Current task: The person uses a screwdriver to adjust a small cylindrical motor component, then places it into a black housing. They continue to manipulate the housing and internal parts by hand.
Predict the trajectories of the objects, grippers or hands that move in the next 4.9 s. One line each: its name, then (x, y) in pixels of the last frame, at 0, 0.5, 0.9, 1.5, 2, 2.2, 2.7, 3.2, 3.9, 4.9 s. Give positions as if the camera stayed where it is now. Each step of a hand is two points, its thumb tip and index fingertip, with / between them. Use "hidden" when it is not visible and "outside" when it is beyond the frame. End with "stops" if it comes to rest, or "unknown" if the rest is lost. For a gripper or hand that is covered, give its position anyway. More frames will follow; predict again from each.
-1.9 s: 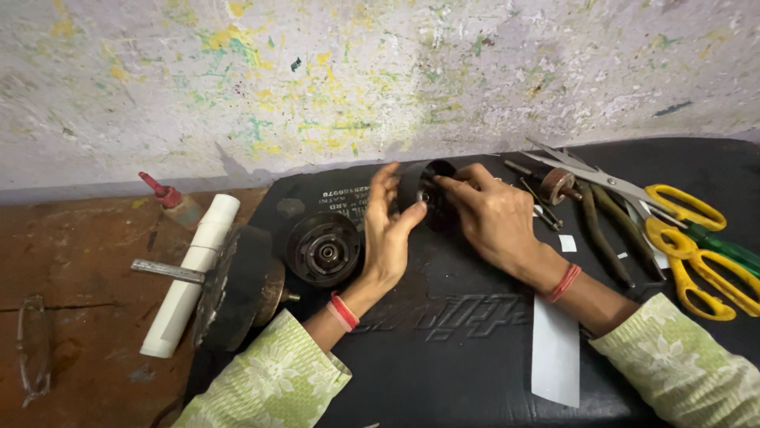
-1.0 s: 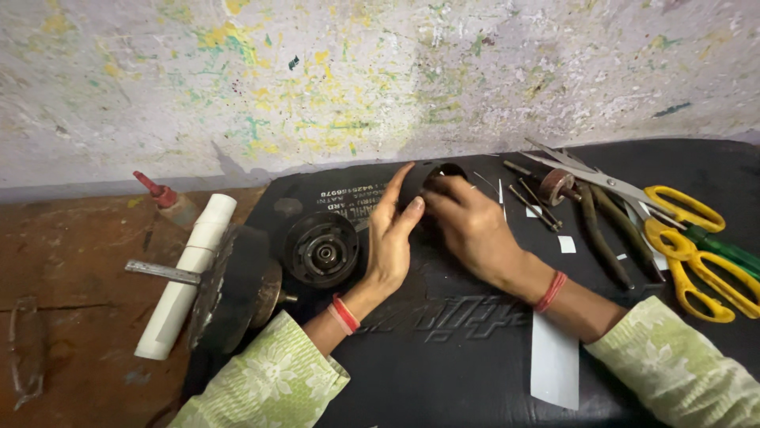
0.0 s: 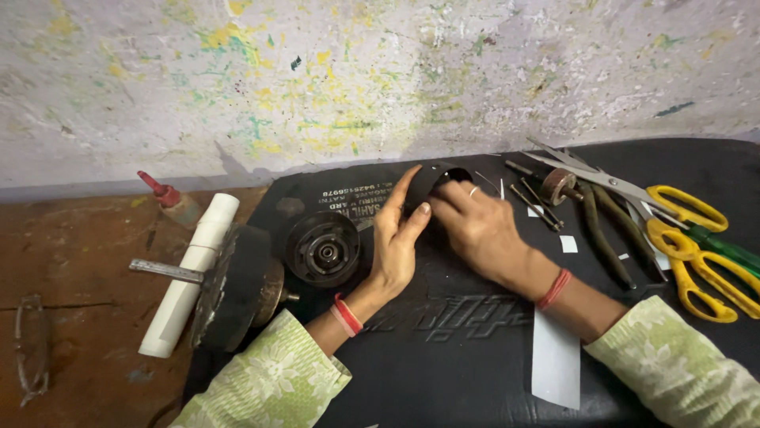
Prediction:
right hand: (446, 212)/(431, 197) (451, 204)/(435, 191) (474, 169)/(468, 159) (458, 185)/(456, 172) (459, 194)/(443, 179) (450, 209)/(436, 193) (458, 204)/(438, 183) (464, 202)/(446, 185) (457, 199)/(442, 184) (457, 196)/(439, 184)

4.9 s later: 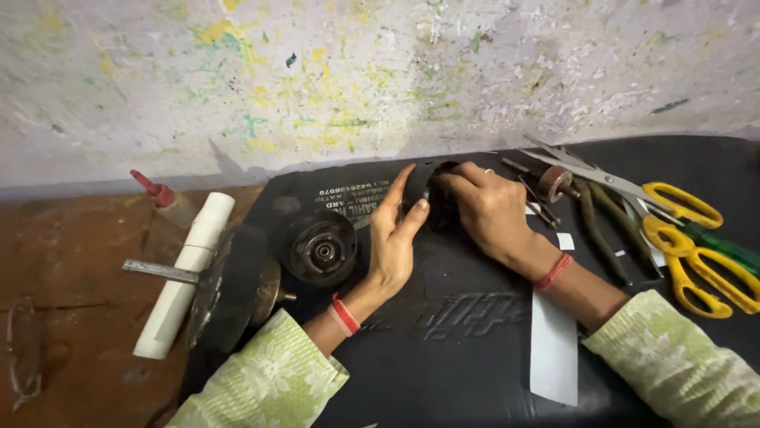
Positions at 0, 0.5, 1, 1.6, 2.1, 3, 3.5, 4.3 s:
brown sandpaper strip: hidden (444, 172) (475, 158) (469, 162) (472, 155) (455, 174) hidden hidden
left hand: (427, 202)/(414, 164) (416, 195)/(410, 163) (411, 195)/(408, 165) (407, 197)/(407, 168) (407, 194)/(408, 166) (412, 196)/(408, 167) (427, 203)/(414, 165) (429, 217)/(416, 165)
right hand: (456, 194)/(438, 182) (459, 180)/(457, 165) (483, 161)/(481, 153) (485, 178)/(479, 137) (468, 174)/(477, 149) (479, 173)/(485, 155) (447, 208)/(441, 176) (442, 210)/(428, 192)

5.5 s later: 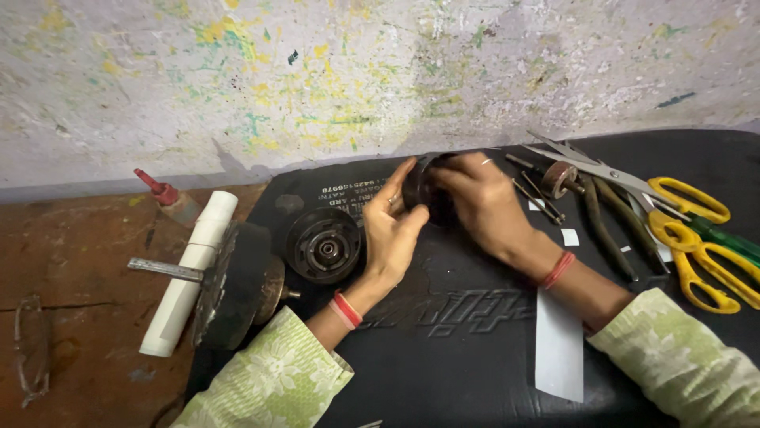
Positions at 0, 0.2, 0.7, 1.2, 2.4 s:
left hand: (424, 210)/(415, 158) (426, 210)/(416, 160) (435, 214)/(426, 166) (429, 213)/(420, 165) (451, 228)/(410, 153)
right hand: (450, 189)/(437, 173) (446, 186)/(436, 167) (453, 200)/(437, 175) (445, 192)/(438, 171) (430, 210)/(415, 202)

